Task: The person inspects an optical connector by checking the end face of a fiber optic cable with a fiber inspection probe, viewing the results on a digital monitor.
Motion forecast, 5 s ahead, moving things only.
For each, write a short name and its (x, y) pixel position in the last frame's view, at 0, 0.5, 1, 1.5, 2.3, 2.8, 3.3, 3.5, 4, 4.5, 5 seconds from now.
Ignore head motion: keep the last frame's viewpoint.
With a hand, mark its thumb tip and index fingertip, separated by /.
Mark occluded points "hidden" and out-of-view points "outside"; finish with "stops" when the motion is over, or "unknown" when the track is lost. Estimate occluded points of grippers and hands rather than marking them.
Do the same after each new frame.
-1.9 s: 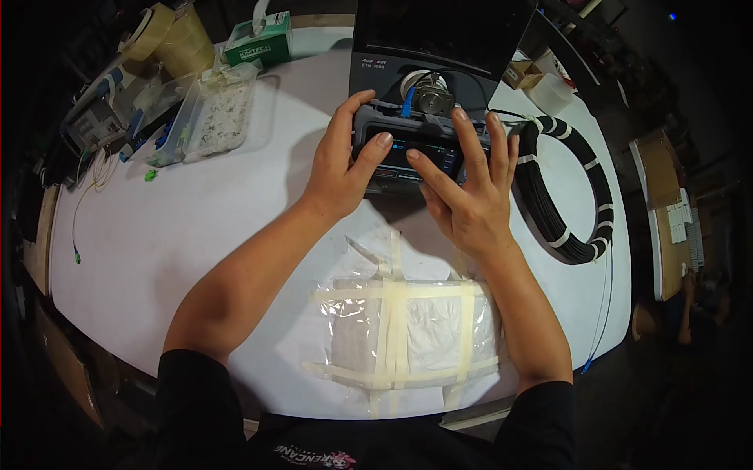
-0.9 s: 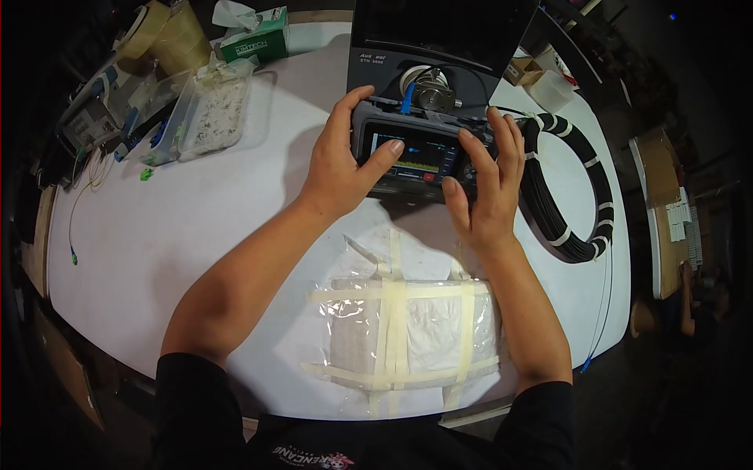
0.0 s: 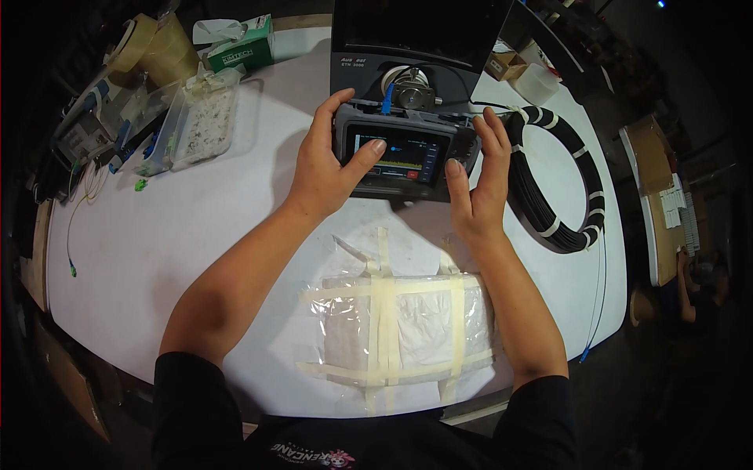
left hand: (381, 143)/(353, 95) (361, 129)/(350, 95) (379, 141)/(351, 97) (360, 131)/(355, 95) (376, 139)/(353, 95) (381, 143)/(353, 94) (371, 132)/(353, 94) (369, 131)/(352, 93) (367, 130)/(354, 95) (371, 131)/(354, 95) (380, 139)/(351, 94)
right hand: (450, 161)/(479, 120) (449, 161)/(479, 119) (451, 160)/(479, 119) (446, 161)/(477, 120) (452, 156)/(488, 115) (450, 157)/(484, 116) (415, 189)/(405, 162) (405, 190)/(393, 162) (414, 185)/(413, 148) (420, 179)/(426, 143) (444, 169)/(458, 143)

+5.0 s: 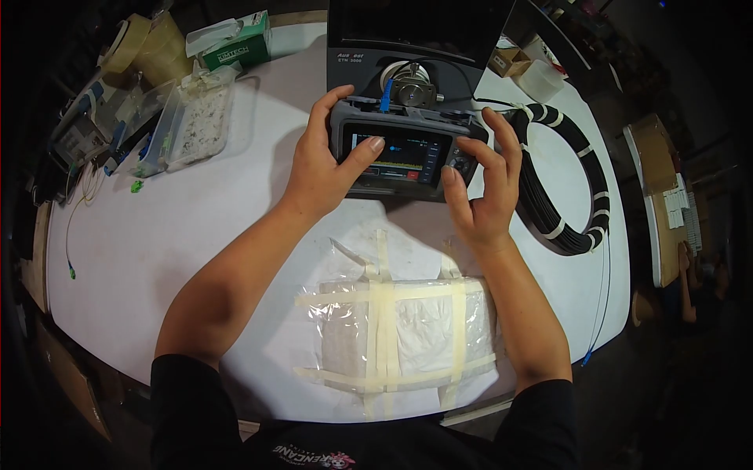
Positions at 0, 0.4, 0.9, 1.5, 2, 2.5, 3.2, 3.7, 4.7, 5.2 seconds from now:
left hand: (379, 138)/(349, 91) (345, 115)/(340, 86) (401, 63)/(407, 60) (417, 61)/(418, 63) (415, 62)/(422, 63) (415, 62)/(422, 63) (416, 63)/(424, 65) (413, 66)/(422, 66) stops
right hand: (446, 169)/(461, 142) (460, 156)/(474, 132) (452, 94)/(446, 98) (444, 98)/(433, 105) (451, 86)/(436, 103) (440, 90)/(434, 109) (443, 92)/(434, 104) stops

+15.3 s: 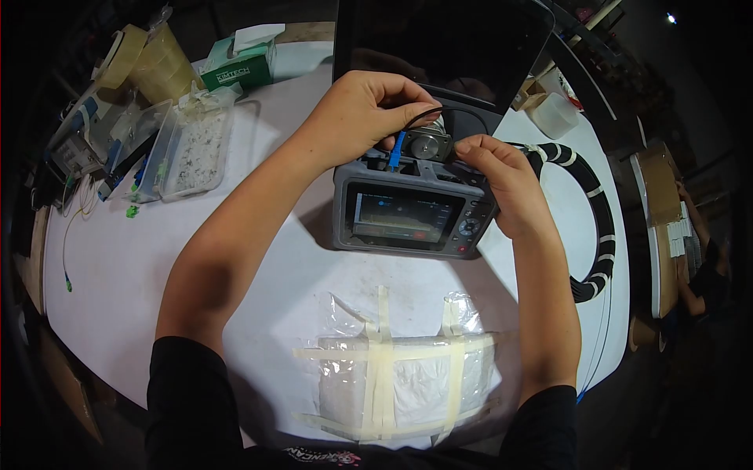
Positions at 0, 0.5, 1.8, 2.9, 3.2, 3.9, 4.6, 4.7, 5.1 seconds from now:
left hand: (431, 112)/(436, 111) (429, 111)/(433, 112) (418, 103)/(434, 99) (415, 107)/(427, 104) (417, 106)/(430, 103) (427, 103)/(433, 103) (423, 112)/(428, 104) (422, 112)/(428, 104) (435, 111)/(430, 108)

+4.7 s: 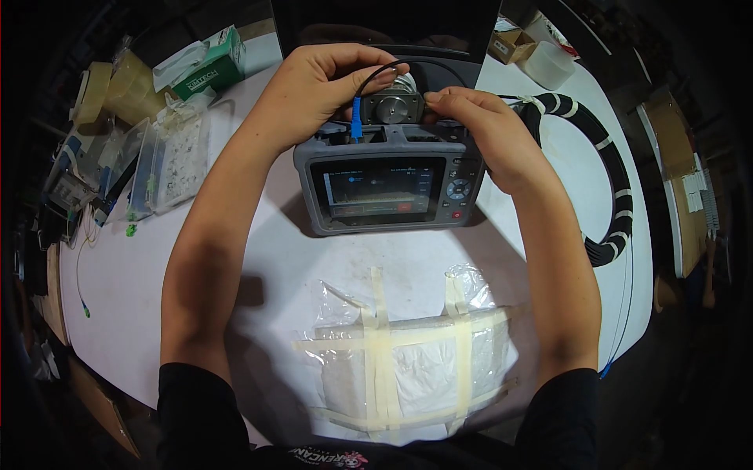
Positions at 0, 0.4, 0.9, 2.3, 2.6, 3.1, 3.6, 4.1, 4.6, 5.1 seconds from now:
left hand: (384, 74)/(393, 65) (397, 70)/(394, 69) (382, 70)/(393, 66) (378, 58)/(387, 63) (307, 97)/(329, 91) (354, 220)/(294, 122) (367, 221)/(298, 121) (368, 219)/(296, 123) (347, 227)/(298, 119) (330, 226)/(305, 120)
right hand: (430, 95)/(418, 117) (435, 94)/(419, 110) (436, 98)/(419, 106) (449, 72)/(420, 110) (497, 104)/(435, 112) (480, 164)/(469, 118) (469, 162)/(468, 119) (462, 165)/(466, 121) (454, 178)/(471, 123) (451, 179)/(471, 124)

